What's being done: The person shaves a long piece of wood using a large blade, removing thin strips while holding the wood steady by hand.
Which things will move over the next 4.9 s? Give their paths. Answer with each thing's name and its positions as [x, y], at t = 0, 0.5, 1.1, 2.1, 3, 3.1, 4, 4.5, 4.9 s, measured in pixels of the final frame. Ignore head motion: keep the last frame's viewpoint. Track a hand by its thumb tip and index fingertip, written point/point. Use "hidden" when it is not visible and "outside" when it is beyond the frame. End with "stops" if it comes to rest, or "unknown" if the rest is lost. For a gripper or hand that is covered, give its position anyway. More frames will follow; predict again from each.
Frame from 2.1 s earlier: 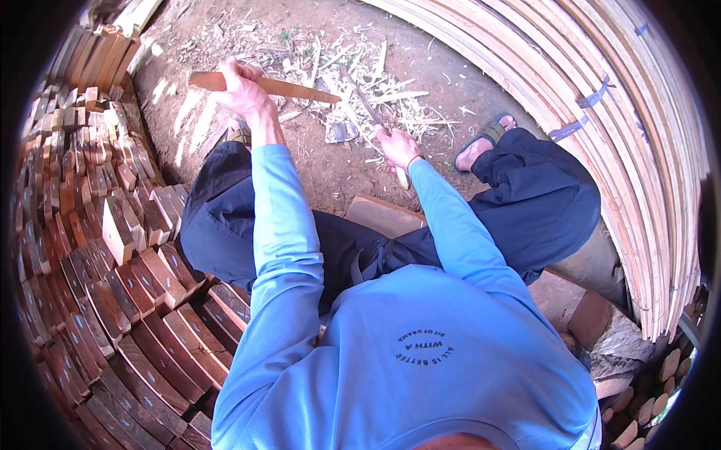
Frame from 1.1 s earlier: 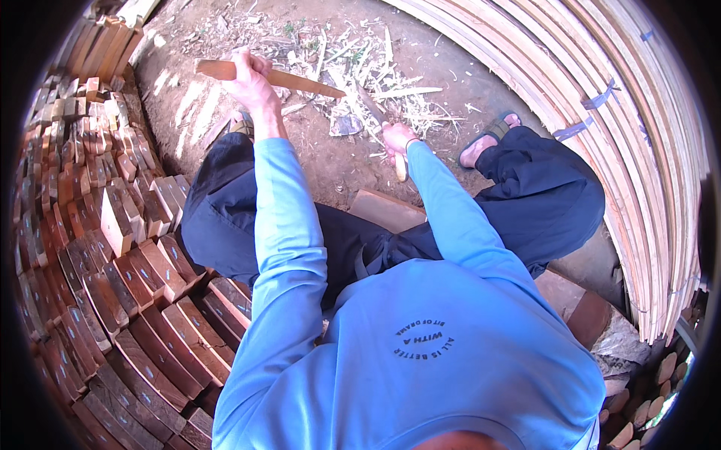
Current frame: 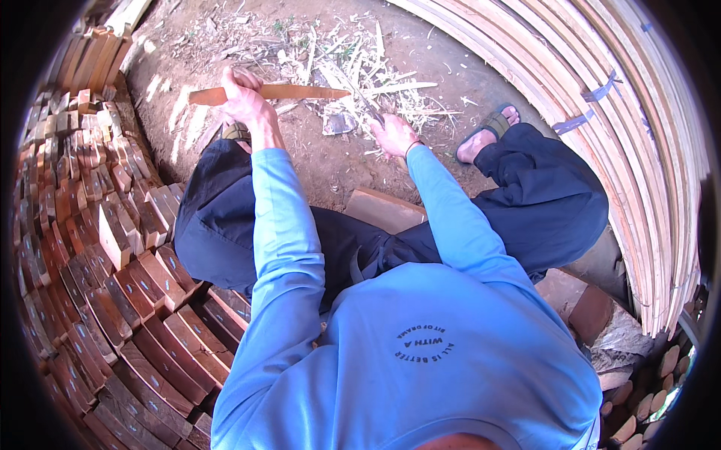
tapered brown wood piece: [272, 91] [268, 77] [277, 72] [284, 59] [283, 73] [282, 73] [277, 71] [281, 58] [283, 57]
large wooden-handled blade: [366, 105] [348, 120] [352, 106] stops
left hand: [225, 71]/[236, 90] [239, 45]/[243, 75] [249, 41]/[250, 69] [259, 19]/[261, 42] [254, 40]/[261, 60] [254, 39]/[262, 58] [245, 40]/[247, 70] [254, 19]/[256, 43] [260, 16]/[260, 37]
right hand: [371, 124]/[378, 135] [355, 145]/[368, 149] [363, 123]/[373, 148] [371, 116]/[378, 138] [366, 120]/[373, 143] [362, 117]/[373, 134] [359, 129]/[367, 153] [369, 120]/[371, 148] [366, 119]/[368, 145]

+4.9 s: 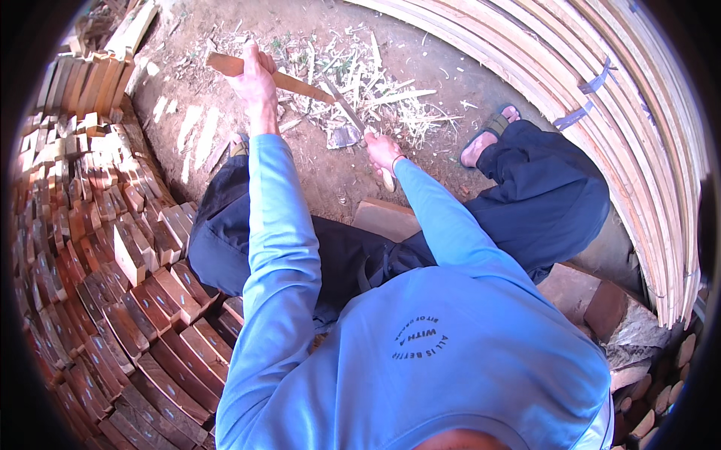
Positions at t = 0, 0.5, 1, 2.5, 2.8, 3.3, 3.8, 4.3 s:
tapered brown wood piece: [277, 79] [276, 85] [279, 84] [279, 94] [263, 86] [279, 84] [276, 85] [291, 89]
large wooden-handled blade: [353, 116] [355, 113] [352, 114] [353, 117] [346, 115] [350, 115] [347, 111] [360, 100]
left hand: [251, 40]/[253, 62] [249, 51]/[255, 69] [252, 48]/[258, 67] [250, 68]/[256, 88] [233, 55]/[238, 81] [256, 49]/[257, 70] [249, 51]/[254, 71] [264, 59]/[269, 80]
right hand: [367, 131]/[371, 156] [369, 130]/[375, 157] [365, 133]/[370, 159] [367, 134]/[372, 154] [360, 133]/[371, 159] [364, 132]/[371, 157] [358, 124]/[366, 147] [369, 116]/[372, 142]

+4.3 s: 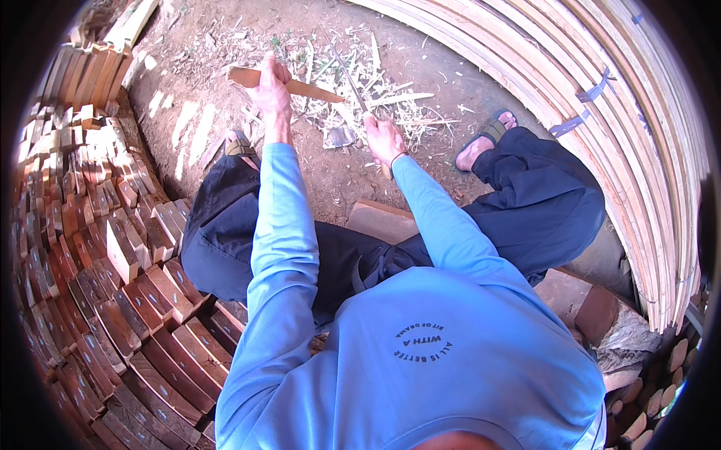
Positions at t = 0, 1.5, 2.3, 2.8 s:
large wooden-handled blade: [359, 100] [353, 104] [349, 122] [348, 114]
left hand: [267, 54]/[271, 76] [285, 43]/[287, 65] [275, 42]/[276, 65] [276, 33]/[275, 61]
right hand: [368, 117]/[369, 143] [365, 122]/[369, 150] [354, 138]/[361, 164] [360, 132]/[366, 159]

